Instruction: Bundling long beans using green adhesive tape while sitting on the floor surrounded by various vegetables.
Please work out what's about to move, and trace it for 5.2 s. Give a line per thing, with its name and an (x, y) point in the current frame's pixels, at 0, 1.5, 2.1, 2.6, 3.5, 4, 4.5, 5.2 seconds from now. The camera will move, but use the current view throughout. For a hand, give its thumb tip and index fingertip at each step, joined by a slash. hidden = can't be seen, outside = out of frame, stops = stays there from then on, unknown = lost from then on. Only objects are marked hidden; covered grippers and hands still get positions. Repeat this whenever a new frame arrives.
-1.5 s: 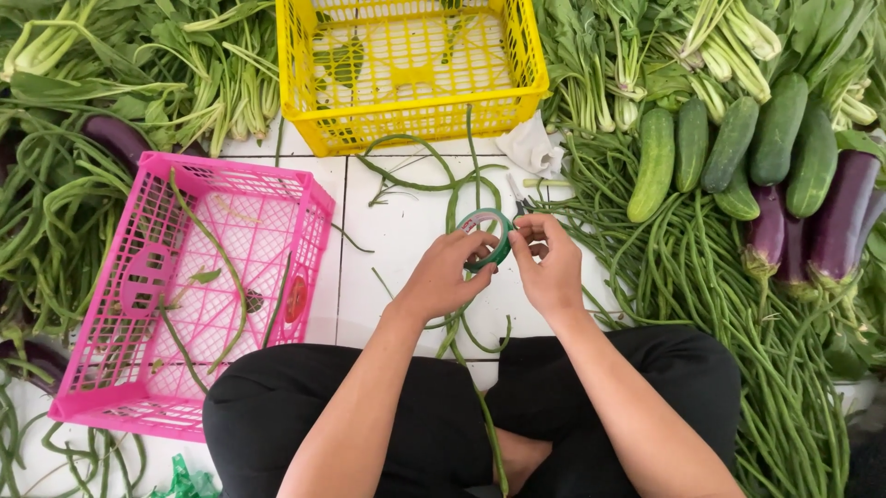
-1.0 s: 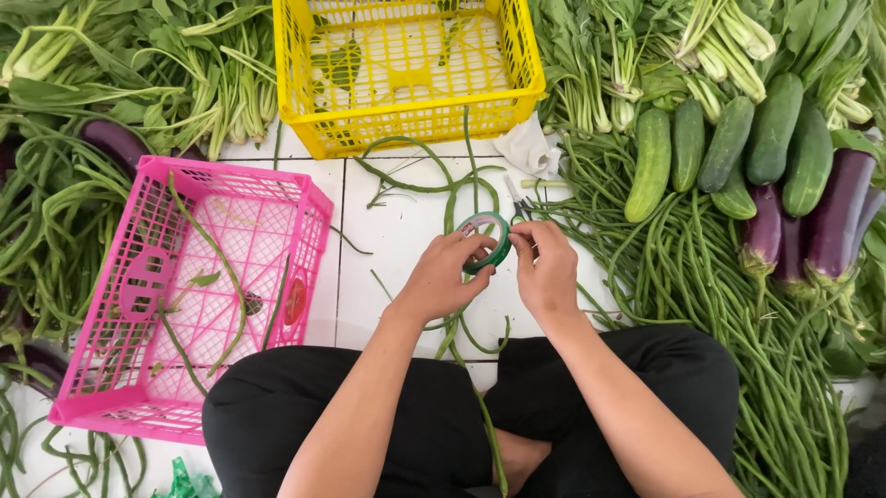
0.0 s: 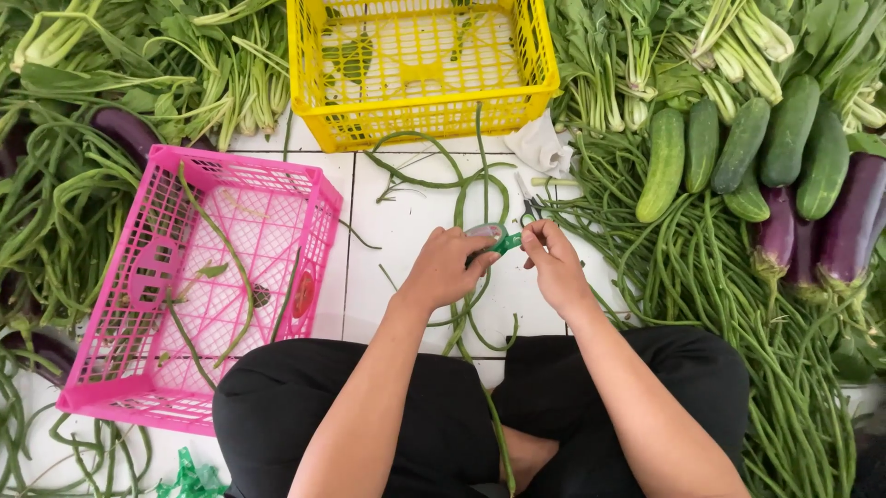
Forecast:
green tape roll: (482, 245) (469, 249) (465, 253) (465, 253) (472, 260) (472, 260) (459, 255) (453, 255)
left hand: (494, 250)/(493, 246) (474, 239)/(492, 229) (478, 247)/(490, 232) (474, 251)/(495, 238) (489, 264)/(501, 254) (481, 264)/(502, 252) (468, 255)/(486, 248) (476, 266)/(479, 250)
right hand: (526, 231)/(520, 239) (535, 232)/(536, 233) (534, 235)/(535, 235) (536, 232)/(538, 235) (535, 240)/(539, 240) (535, 239)/(537, 241) (530, 247)/(532, 252) (538, 244)/(539, 251)

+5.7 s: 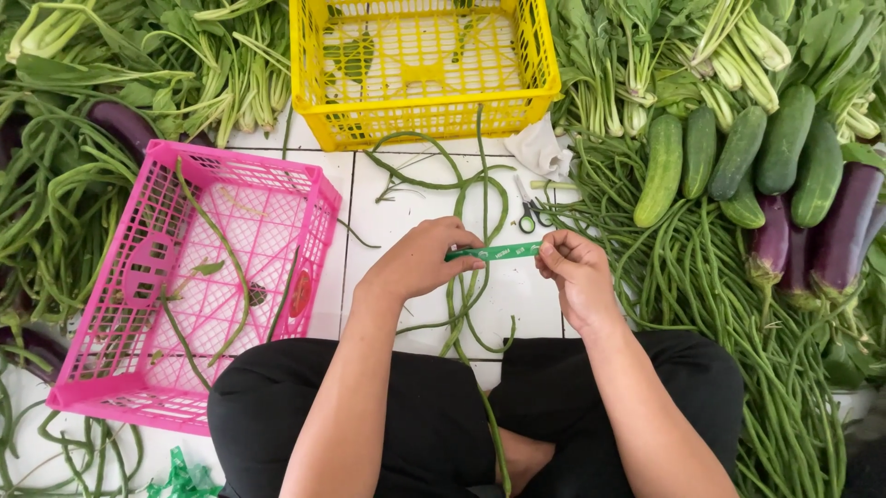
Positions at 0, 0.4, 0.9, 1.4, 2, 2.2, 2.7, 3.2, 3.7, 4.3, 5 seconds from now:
green tape roll: (454, 255) (454, 257) (446, 250) (449, 256) (457, 262) (456, 257) (458, 260) (451, 270) stops
scissors with black and green handles: (529, 206) (529, 206) (529, 206) (529, 206) (528, 219) (526, 217) (531, 237) (539, 264) (569, 268) (525, 298) (527, 300)
left hand: (477, 261)/(482, 251) (467, 261)/(485, 250) (456, 257)/(474, 237) (460, 262)/(482, 236) (468, 270)/(489, 242) (474, 266)/(488, 243) (473, 273)/(490, 246) (474, 273)/(489, 244) (479, 275)/(493, 242) stops
right hand: (540, 242)/(542, 249) (541, 242)/(542, 247) (565, 224)/(569, 215) (535, 236)/(544, 221) (533, 239)/(545, 233) (531, 239)/(543, 234) (541, 251)/(550, 238) (548, 286)/(548, 276) (562, 285)/(555, 269) (520, 321)/(515, 309) (522, 323)/(515, 311)

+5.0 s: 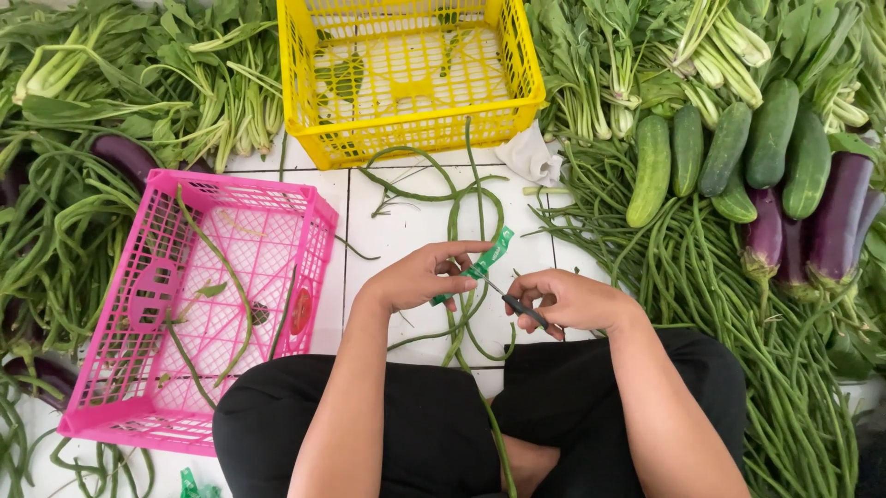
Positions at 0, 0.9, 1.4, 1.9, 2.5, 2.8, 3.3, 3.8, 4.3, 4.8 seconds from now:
green tape roll: (446, 284) (445, 286) (442, 290) (389, 257) stops
scissors with black and green handles: (516, 304) (548, 253) (558, 258) stops
bunch of long beans: (462, 299) (462, 299) (462, 299) (462, 299) (472, 281) (487, 246) (551, 264) (553, 252) (527, 256) (527, 259)
strip of green tape: hidden (488, 255) (491, 264) (544, 211) (542, 208) (606, 160) (562, 186) (575, 177) (591, 210) (581, 196)
left hand: (474, 287)/(487, 249) (472, 292)/(486, 248) (467, 296)/(487, 258) (449, 264)/(416, 258) (475, 285)/(471, 277) (489, 236)/(492, 233) (547, 270)/(542, 278) (546, 250)/(557, 274) (513, 234)/(529, 241) (517, 239)/(532, 250)
right hand: (516, 328)/(510, 317) (543, 246)/(533, 235) (517, 240)/(514, 242) (562, 211)/(561, 209) (561, 214)/(560, 206) (590, 200)/(613, 179) (536, 214)/(564, 192) (531, 212)/(571, 189) (609, 192)/(613, 210) (604, 210)/(603, 199)

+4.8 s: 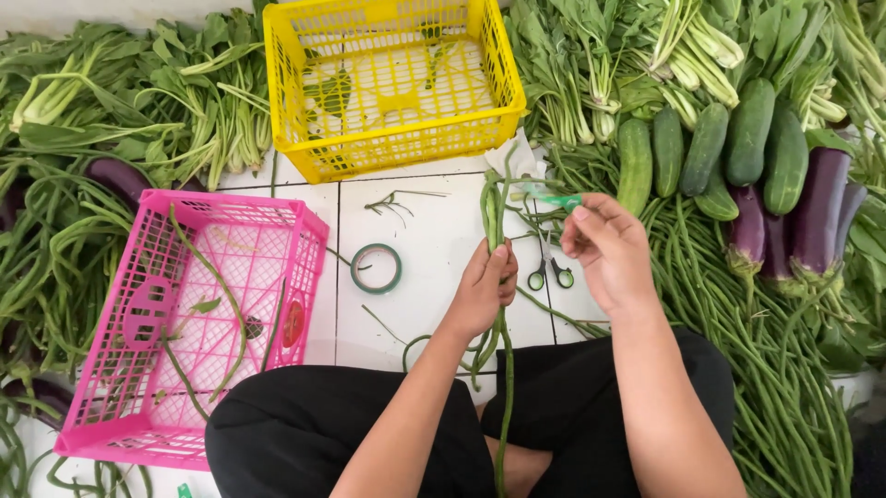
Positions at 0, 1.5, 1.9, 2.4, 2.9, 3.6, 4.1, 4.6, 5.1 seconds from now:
strip of green tape: (559, 201) (497, 236) (502, 236) (504, 238) (502, 233) (509, 234) (518, 230) (526, 228) (518, 227)
left hand: (498, 244)/(513, 255) (505, 250)/(511, 255) (479, 235)/(504, 254) (478, 236)/(503, 256) (474, 231)/(500, 239) (499, 242)/(512, 237) (489, 233)/(521, 248) (500, 235)/(533, 253) (508, 239)/(523, 252)
right hand: (582, 213)/(581, 202) (525, 233)/(525, 238) (526, 232)/(528, 239) (529, 233)/(531, 234) (523, 236)/(527, 231) (518, 236)/(522, 234) (517, 231)/(528, 230) (527, 231)/(542, 227) (529, 229)/(534, 229)

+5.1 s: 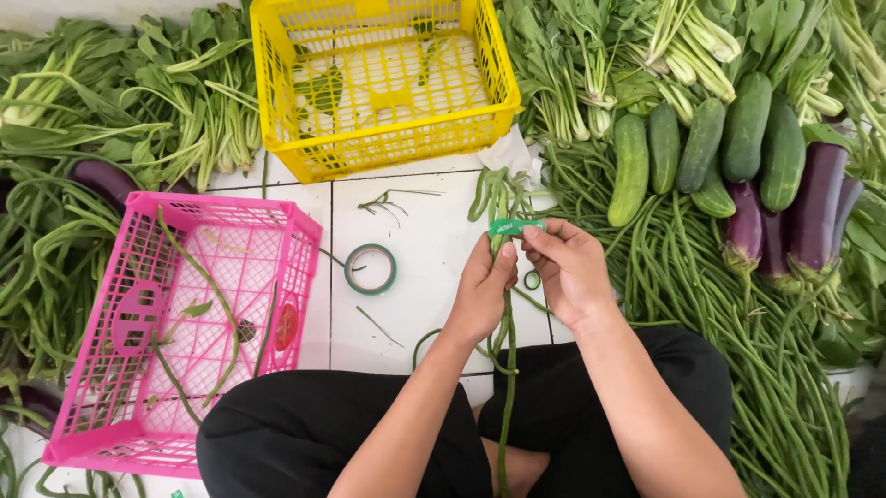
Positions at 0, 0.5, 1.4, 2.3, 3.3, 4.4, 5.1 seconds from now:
strip of green tape: (516, 227) (524, 223) (494, 231) (493, 236) (500, 235) stops
left hand: (506, 240)/(522, 253) (488, 232)/(499, 244) (498, 243)/(501, 251) (465, 230)/(486, 261) (466, 236)/(471, 232) (490, 240)/(495, 235) (476, 234)/(494, 246)
right hand: (527, 229)/(533, 228) (550, 221)/(551, 226) (508, 234)/(516, 231) (491, 237)/(500, 234) (509, 235)/(519, 231) (509, 237)/(521, 232) (505, 236)/(513, 231)

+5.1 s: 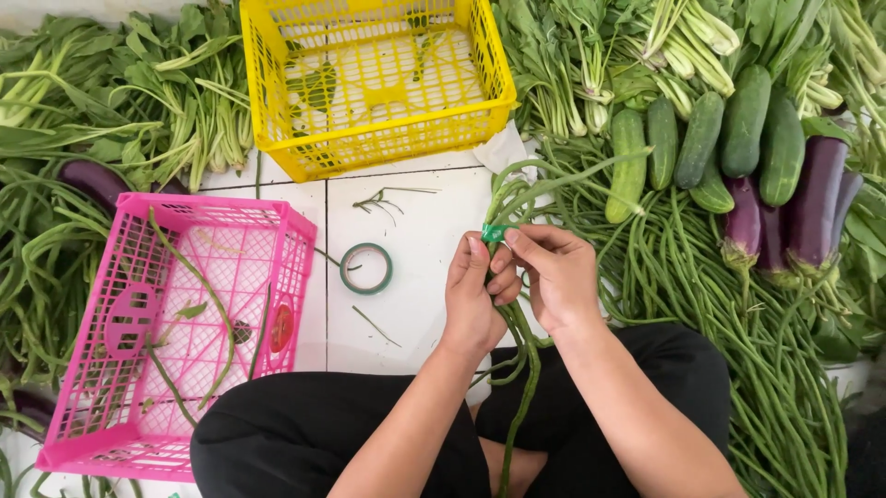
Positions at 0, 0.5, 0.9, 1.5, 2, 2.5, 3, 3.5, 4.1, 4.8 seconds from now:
bunch of long beans: (491, 261) (491, 265) (491, 271) (496, 271) (497, 271) (499, 273) (496, 271) (488, 263) (490, 258) (455, 239)
strip of green tape: (493, 234) (492, 238) (491, 246) (500, 249) (501, 247) (503, 250) (496, 244) (487, 236) (485, 230) (452, 212)
left hand: (468, 234)/(486, 246) (470, 236)/(483, 250) (475, 243)/(490, 248) (484, 245)/(498, 258) (484, 235)/(499, 267) (492, 245)/(527, 252) (482, 236)/(506, 250) (462, 228)/(478, 242) (465, 232)/(488, 238) (433, 203)/(468, 208)
right hand: (497, 236)/(505, 230) (499, 238)/(508, 232) (499, 247)/(506, 227) (505, 254)/(517, 227) (508, 239)/(514, 221) (521, 218)/(513, 219) (516, 219)/(506, 220) (512, 239)/(501, 232) (508, 249)/(495, 249) (516, 246)/(512, 239)

